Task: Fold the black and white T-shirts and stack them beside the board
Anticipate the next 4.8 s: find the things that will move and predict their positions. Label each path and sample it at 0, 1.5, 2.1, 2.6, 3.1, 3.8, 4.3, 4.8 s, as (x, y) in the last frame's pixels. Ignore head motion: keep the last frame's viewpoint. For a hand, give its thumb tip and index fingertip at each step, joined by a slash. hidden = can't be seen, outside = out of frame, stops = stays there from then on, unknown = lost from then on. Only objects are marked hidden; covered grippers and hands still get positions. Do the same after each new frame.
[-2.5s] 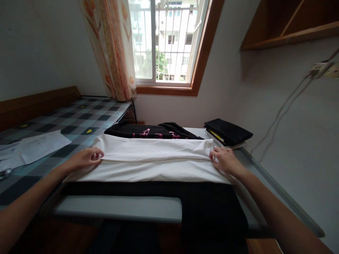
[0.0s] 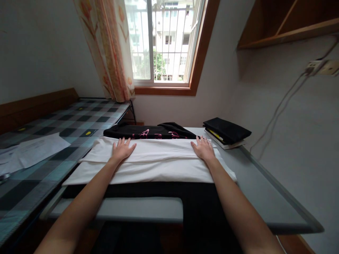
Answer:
left hand: (136, 144)/(130, 139) (146, 150)/(145, 143) (149, 150)/(152, 145) (155, 155)/(158, 147) (155, 155)/(157, 147) (155, 155)/(158, 148) (167, 157)/(171, 145) (171, 158)/(168, 145)
right hand: (192, 142)/(198, 137) (193, 142)/(196, 138) (177, 145)/(176, 139) (170, 150)/(172, 143) (171, 151)/(172, 143) (171, 151)/(171, 144) (172, 150)/(171, 143) (177, 149)/(179, 142)

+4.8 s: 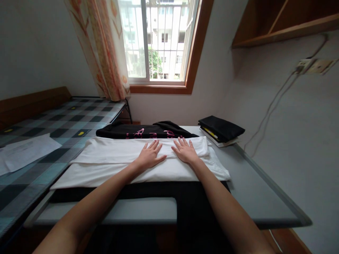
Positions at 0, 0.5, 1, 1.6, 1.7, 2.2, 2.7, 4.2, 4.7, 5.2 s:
white T-shirt: (146, 160) (146, 160) (146, 160) (146, 160) (146, 160) (146, 160) (146, 160) (148, 160) (147, 160) (153, 160)
right hand: (172, 147)/(174, 140) (184, 142)/(188, 137) (173, 147)/(173, 143) (174, 148)/(174, 143) unknown

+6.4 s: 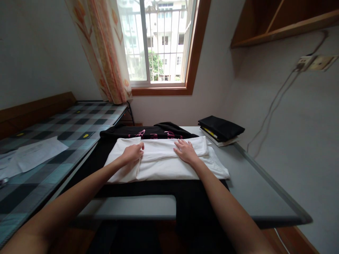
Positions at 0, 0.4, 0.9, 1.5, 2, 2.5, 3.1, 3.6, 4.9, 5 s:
white T-shirt: (163, 159) (164, 159) (164, 159) (164, 159) (163, 160) (163, 159) (161, 152) (160, 147) stops
left hand: (141, 152)/(143, 150) (147, 148)/(146, 148) (132, 152)/(134, 145) (148, 151)/(146, 144) (119, 143)/(115, 145) (120, 142)/(116, 141) (115, 133)/(111, 130) (127, 136)/(124, 131) (140, 145)/(139, 146) (140, 145)/(139, 146)

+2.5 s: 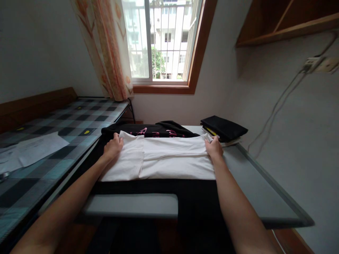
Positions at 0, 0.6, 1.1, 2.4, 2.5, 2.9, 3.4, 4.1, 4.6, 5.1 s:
white T-shirt: (164, 157) (163, 151) (161, 145) stops
left hand: (121, 139)/(118, 138) (117, 130)/(113, 127) (129, 134)/(125, 128) (141, 143)/(140, 144) (141, 142)/(141, 144) (143, 143)/(142, 145) (143, 144)/(142, 145) (148, 142)/(147, 144) (145, 140)/(143, 135) (139, 138)/(135, 134)
right hand: (206, 140)/(211, 138) (211, 131)/(215, 130) (192, 130)/(197, 125) (198, 137)/(203, 137) stops

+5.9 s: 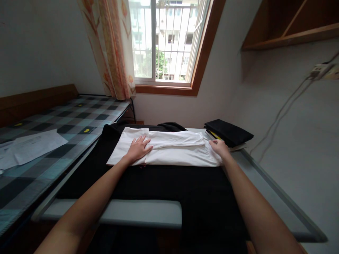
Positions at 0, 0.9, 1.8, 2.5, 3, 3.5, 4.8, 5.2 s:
white T-shirt: (166, 147) (165, 148) (154, 147) (152, 146) (152, 145) (150, 143) (147, 144) (147, 145)
right hand: (208, 142)/(211, 143) (213, 161)/(219, 159) (172, 145)/(173, 143) (177, 137)/(175, 136) (177, 130)/(179, 130) (165, 122)/(165, 122) (158, 128)/(159, 128) (156, 131)/(156, 126)

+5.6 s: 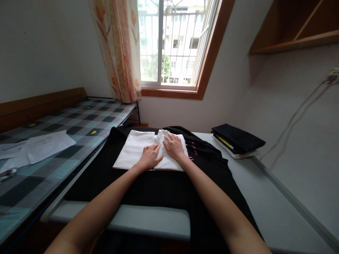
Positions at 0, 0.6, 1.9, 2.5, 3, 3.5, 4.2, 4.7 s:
white T-shirt: (154, 149) (155, 149) (173, 152) stops
left hand: (163, 155)/(162, 147) (163, 153)/(162, 147) (166, 160)/(167, 151) (166, 160)/(167, 151) (166, 160)/(167, 151) (166, 160)/(167, 151) (170, 167)/(172, 157) (171, 166)/(175, 166)
right hand: (164, 142)/(164, 136) (180, 142)/(183, 137) (174, 158)/(176, 146) (178, 156)/(179, 146) (180, 155)/(182, 146) (180, 154)/(182, 145) (176, 158)/(175, 149) (176, 158)/(176, 149)

